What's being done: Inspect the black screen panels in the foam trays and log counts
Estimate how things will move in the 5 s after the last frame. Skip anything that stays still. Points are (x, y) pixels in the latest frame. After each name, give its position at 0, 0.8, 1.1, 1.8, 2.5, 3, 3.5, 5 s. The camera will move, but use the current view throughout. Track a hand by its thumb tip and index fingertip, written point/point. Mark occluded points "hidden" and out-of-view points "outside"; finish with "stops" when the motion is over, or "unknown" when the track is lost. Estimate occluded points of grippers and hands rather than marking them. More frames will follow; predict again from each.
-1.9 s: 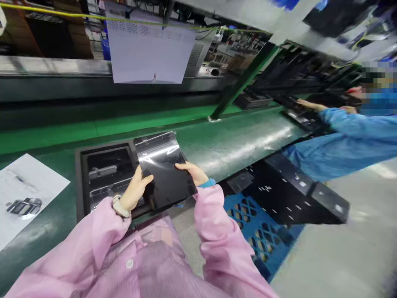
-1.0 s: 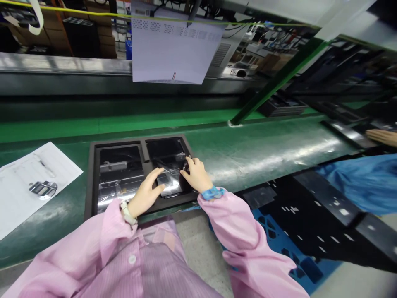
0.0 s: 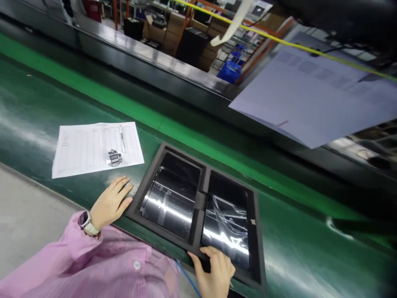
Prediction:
black screen panel: (227, 222) (217, 172) (215, 168) (217, 159) (214, 133) (210, 126) stops
black foam tray: (198, 211) (191, 162) (192, 160) (196, 150) (197, 128) (193, 119) stops
black foam tray: hidden hidden hidden hidden hidden hidden outside (366, 184)
left hand: (129, 197)/(132, 186) (133, 200)/(138, 192) (131, 197)/(136, 190) (104, 178)/(98, 168) (86, 166)/(82, 160) (86, 166)/(82, 159) unknown
right hand: (191, 251)/(199, 250) (188, 192)/(199, 191) (189, 195)/(194, 194) (191, 169)/(196, 164) (192, 150)/(193, 151) (147, 144)/(146, 139) (201, 180)/(201, 179) (338, 188)/(352, 192)

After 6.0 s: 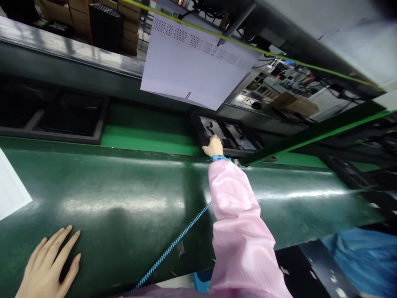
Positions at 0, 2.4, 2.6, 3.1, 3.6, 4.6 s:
black foam tray: (228, 137) hidden hidden (93, 232) (93, 231) (92, 228)
black foam tray: hidden (225, 144) (220, 141) (205, 141) (210, 160) (224, 221)
black screen panel with ribbon cable: hidden hidden hidden (46, 228) (44, 231) (39, 237)
right hand: (199, 140)/(205, 138) (212, 150)/(218, 148) (204, 148)/(209, 146) (184, 145)/(189, 146) unknown

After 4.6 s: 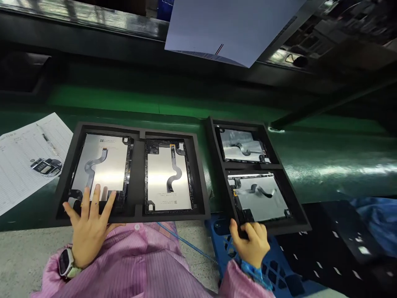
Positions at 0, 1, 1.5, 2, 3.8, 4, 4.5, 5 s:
black foam tray: (136, 174) (149, 173) stops
black foam tray: (253, 172) (240, 169) stops
black screen panel with ribbon cable: (102, 170) (102, 170) (102, 170) (102, 170) (120, 172) (125, 163) (110, 151) (112, 142)
metal tally counter: (47, 167) (53, 173) (56, 173) (50, 173) (48, 168) stops
left hand: (121, 212)/(116, 192) (56, 178)/(44, 165) (60, 176)/(48, 166) (49, 181)/(25, 167) unknown
right hand: (232, 219)/(241, 233) (213, 198)/(215, 182) unknown

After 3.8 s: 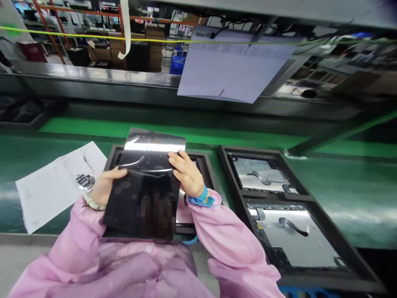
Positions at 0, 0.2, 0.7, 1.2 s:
black screen panel with ribbon cable: (146, 184) (151, 177) (138, 167) (141, 160)
right hand: (174, 173)/(170, 177) (187, 159)/(178, 151) (134, 209)/(137, 188) (142, 192)/(144, 195)

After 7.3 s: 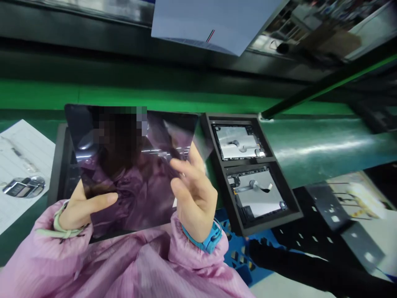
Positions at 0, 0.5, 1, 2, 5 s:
black screen panel with ribbon cable: (133, 170) (130, 177) (155, 161) (146, 157) (100, 180)
right hand: (176, 188)/(170, 165) (179, 204)/(172, 217) (188, 195)/(191, 202) (77, 239)/(106, 203) (194, 138)/(193, 133)

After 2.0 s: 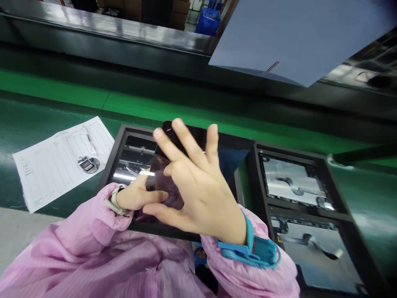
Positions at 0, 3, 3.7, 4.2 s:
black screen panel with ribbon cable: (198, 161) (142, 172) (140, 156) (140, 156)
black screen panel with ribbon cable: hidden (221, 144) (185, 149) (184, 142)
left hand: (175, 194)/(174, 182) (139, 166)/(134, 159) (173, 159)/(172, 155) (162, 156)/(169, 140)
right hand: (143, 205)/(162, 188) (246, 157)/(245, 152) (207, 157)/(205, 150) (205, 159)/(206, 147)

